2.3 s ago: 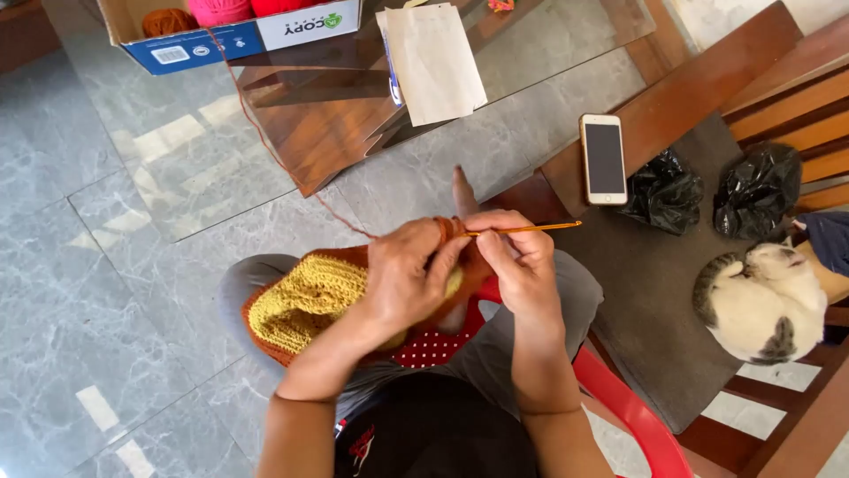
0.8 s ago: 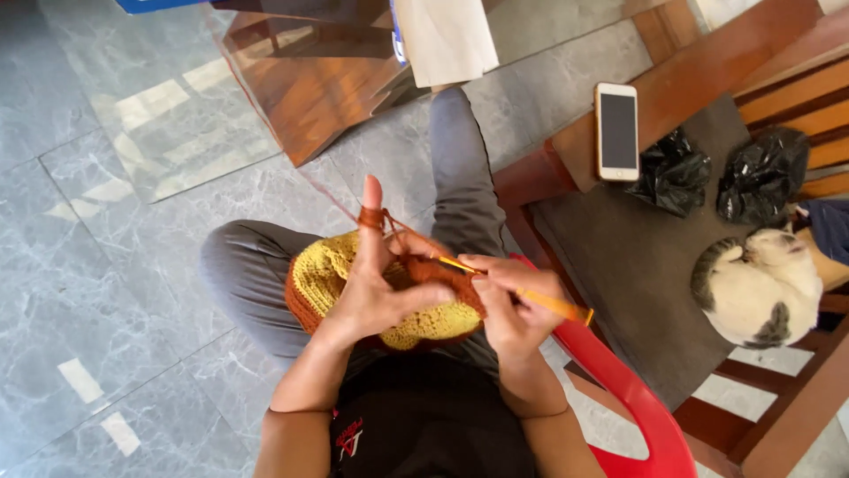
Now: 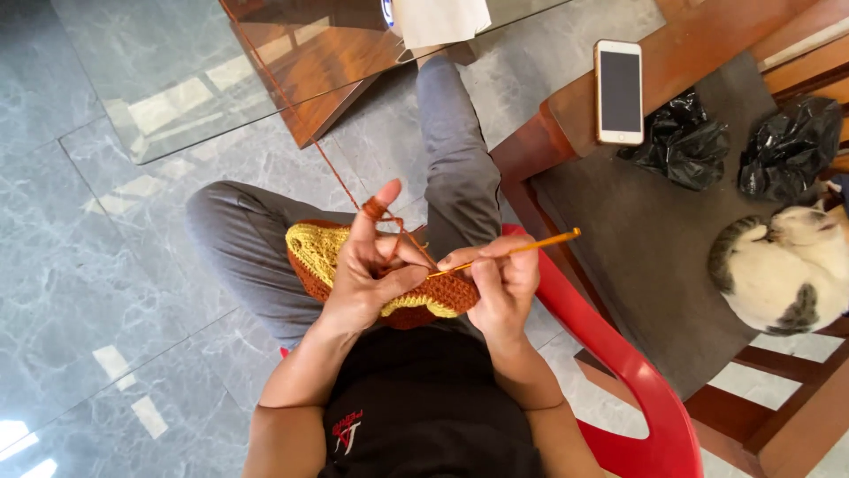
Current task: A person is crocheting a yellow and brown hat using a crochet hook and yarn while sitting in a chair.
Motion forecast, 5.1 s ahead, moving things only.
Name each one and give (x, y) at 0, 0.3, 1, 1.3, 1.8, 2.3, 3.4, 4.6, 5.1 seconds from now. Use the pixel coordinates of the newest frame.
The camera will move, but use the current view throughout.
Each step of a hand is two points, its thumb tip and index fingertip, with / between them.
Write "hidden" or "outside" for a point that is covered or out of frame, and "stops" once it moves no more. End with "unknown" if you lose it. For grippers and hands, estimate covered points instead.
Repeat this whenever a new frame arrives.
yellow and brown crochet hat: (385, 279) (381, 268) (390, 280) (382, 279) (384, 283) (388, 289) (392, 288) (443, 334) (422, 329)
orange crochet hook: (504, 254) (497, 282) (513, 288) (475, 283) (478, 288) (489, 296) (515, 262) (599, 295) (533, 277)
brown yarn strand: (338, 179) (332, 179) (338, 179) (346, 180) (332, 182) (344, 185) (347, 185) (134, 230) (138, 221)
left hand: (431, 278)/(395, 184) (425, 264)/(383, 197) (428, 278)/(397, 192) (438, 270)/(399, 199) (438, 267)/(379, 192) (440, 290)/(415, 190) (444, 277)/(420, 200) outside unknown
right hand: (477, 254)/(488, 252) (458, 269)/(471, 273) (494, 285)/(495, 288) (451, 276)/(461, 274) (464, 286)/(469, 280) (497, 308)/(486, 296) (526, 265)/(512, 262) (599, 296)/(592, 301) (534, 276)/(528, 278)

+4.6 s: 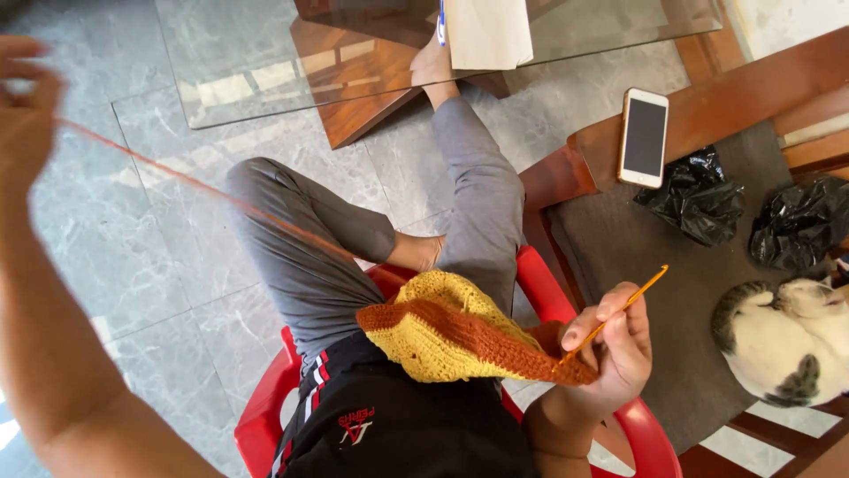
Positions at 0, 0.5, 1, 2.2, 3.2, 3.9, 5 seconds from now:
yellow and brown crochet hat: (458, 332) (437, 326) (424, 306) (445, 320) (441, 309) (450, 312) (441, 326)
orange crochet hook: (613, 316) (550, 292) (519, 240) (544, 312) (565, 315) (535, 332) (518, 314)
brown yarn strand: (199, 186) (213, 174) (233, 158) (233, 158) (255, 155) (317, 330) (319, 325)
right hand: (612, 317)/(605, 321) (552, 292)/(545, 293) (521, 240)/(519, 246) (532, 304)/(533, 305) (555, 312)/(556, 310) (532, 330)/(541, 330) (509, 306)/(518, 311)

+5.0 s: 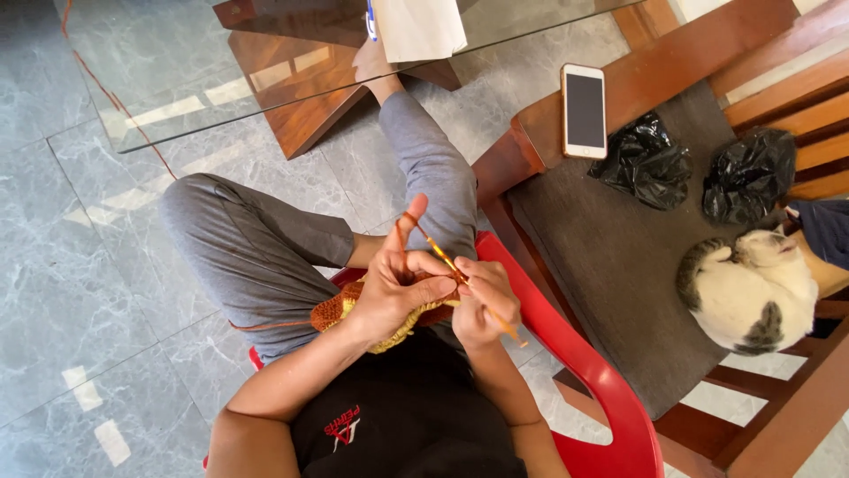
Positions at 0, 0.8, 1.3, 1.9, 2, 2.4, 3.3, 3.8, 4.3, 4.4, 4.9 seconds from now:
orange crochet hook: (475, 289) (523, 305) (507, 284) (493, 276) (495, 271) (500, 269) (500, 304) (495, 274) (496, 278) (492, 281) (501, 293)
left hand: (457, 289)/(419, 201) (433, 299)/(436, 214) (451, 290)/(437, 214) (441, 286)/(435, 216) (438, 285)/(433, 219) (428, 283)/(428, 228) (433, 278)/(429, 232) (445, 286)/(445, 239) (455, 277)/(419, 188) (452, 275)/(417, 195) (430, 271)/(418, 204)
right hand: (465, 283)/(475, 286) (517, 303)/(518, 302) (501, 281)/(499, 282) (493, 275)/(493, 274) (501, 270)/(495, 268) (507, 271)/(499, 269) (491, 294)/(488, 295) (493, 270)/(490, 270) (491, 273)/(490, 275) (480, 273)/(482, 277) (491, 287)/(487, 287)

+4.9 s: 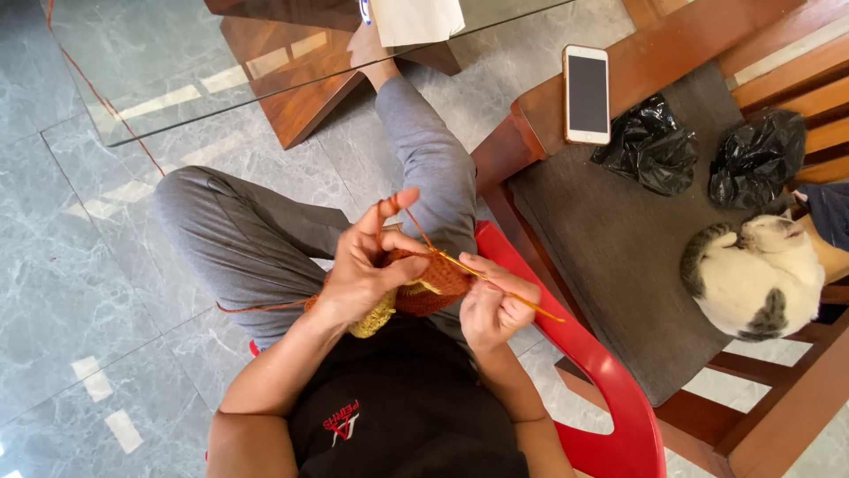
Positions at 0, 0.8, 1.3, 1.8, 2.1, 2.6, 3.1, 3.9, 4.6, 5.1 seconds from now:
orange crochet hook: (500, 287) (518, 271) (493, 299) (499, 295) (513, 305) (485, 282) (502, 269) (488, 321) (508, 299) (453, 285)
left hand: (427, 265)/(415, 196) (402, 257)/(385, 282) (466, 288)/(393, 177) (436, 276)/(400, 177) (427, 285)/(413, 181) (445, 285)/(408, 182) (433, 287)/(422, 197) (428, 266)/(414, 209) (430, 277)/(419, 208) (445, 278)/(424, 198)
right hand: (490, 281)/(486, 280) (512, 270)/(511, 270) (478, 283)/(485, 282) (492, 292)/(493, 291) (513, 305)/(509, 303) (470, 276)/(479, 275) (512, 271)/(504, 269) (467, 296)/(468, 298) (508, 301)/(507, 302) (445, 278)/(449, 284)

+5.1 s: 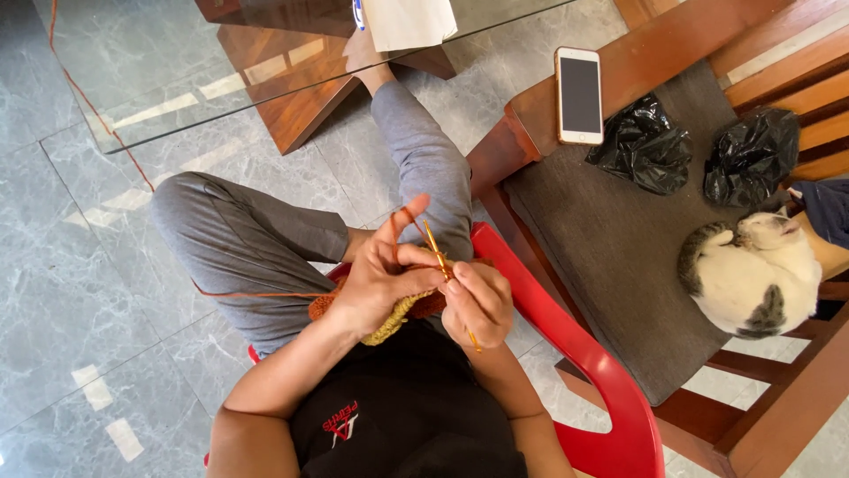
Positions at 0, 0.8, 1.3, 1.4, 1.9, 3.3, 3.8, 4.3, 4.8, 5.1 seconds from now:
yellow and brown crochet hat: (395, 304) (398, 292) (394, 300) (397, 297) (401, 298) (401, 296) (398, 286) (402, 292) (401, 287) (411, 291)
orange crochet hook: (451, 284) (501, 287) (457, 282) (475, 288) (511, 285) (499, 267) (465, 305) (505, 289) (506, 262) (497, 275)
brown yarn strand: (245, 295) (245, 291) (243, 289) (243, 287) (244, 288) (245, 287) (245, 285) (246, 284) (244, 285) (232, 264)
left hand: (443, 277)/(421, 199) (442, 281)/(416, 194) (440, 278)/(404, 189) (434, 282)/(413, 195) (426, 287)/(435, 221) (421, 275)/(419, 219) (425, 263)/(407, 211) (427, 273)/(423, 238) (404, 256)/(380, 275) (432, 305)/(400, 187)
right hand: (443, 278)/(447, 283) (494, 284)/(496, 287) (447, 275)/(454, 280) (470, 278)/(469, 285) (515, 287)/(509, 286) (506, 266)/(506, 263) (446, 287)/(463, 300) (503, 285)/(510, 290) (514, 265)/(512, 265) (503, 275)/(508, 278)

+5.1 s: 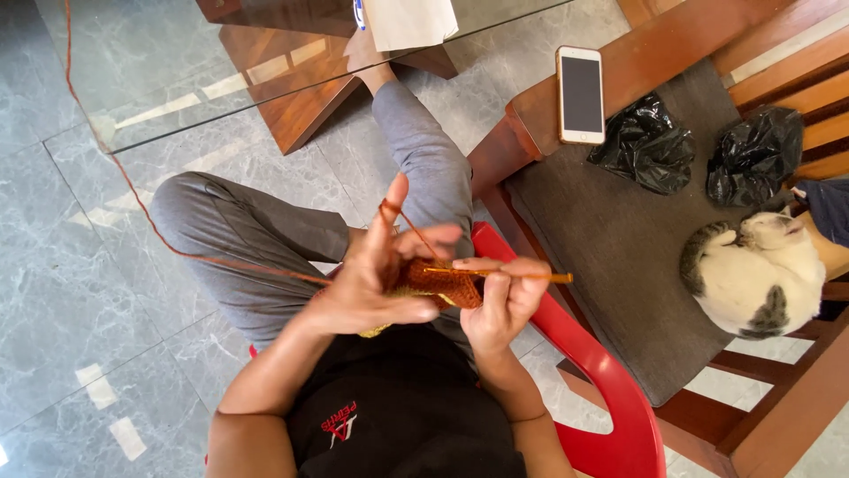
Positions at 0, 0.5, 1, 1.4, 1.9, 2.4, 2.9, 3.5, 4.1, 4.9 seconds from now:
yellow and brown crochet hat: (411, 289) (393, 292) (400, 291) (396, 291) (398, 293) (401, 292) (403, 296) (404, 293) (402, 289) (394, 285)
orange crochet hook: (497, 274) (454, 280) (509, 292) (458, 272) (505, 297) (489, 266) (488, 264) (501, 274) (494, 288) (454, 275)
left hand: (432, 303)/(400, 186) (449, 285)/(392, 183) (422, 280)/(406, 190) (451, 280)/(417, 194) (410, 286)/(424, 218) (436, 280)/(404, 186) (432, 284)/(418, 198) (426, 272)/(415, 202) (424, 272)/(411, 204) (444, 267)/(407, 194)
right hand: (504, 273)/(509, 276) (441, 279)/(454, 287) (511, 289)/(513, 294) (451, 272)/(459, 279) (508, 300)/(510, 298) (492, 269)/(496, 271) (486, 259)/(481, 261) (506, 269)/(505, 272) (490, 287)/(496, 292) (448, 274)/(454, 282)

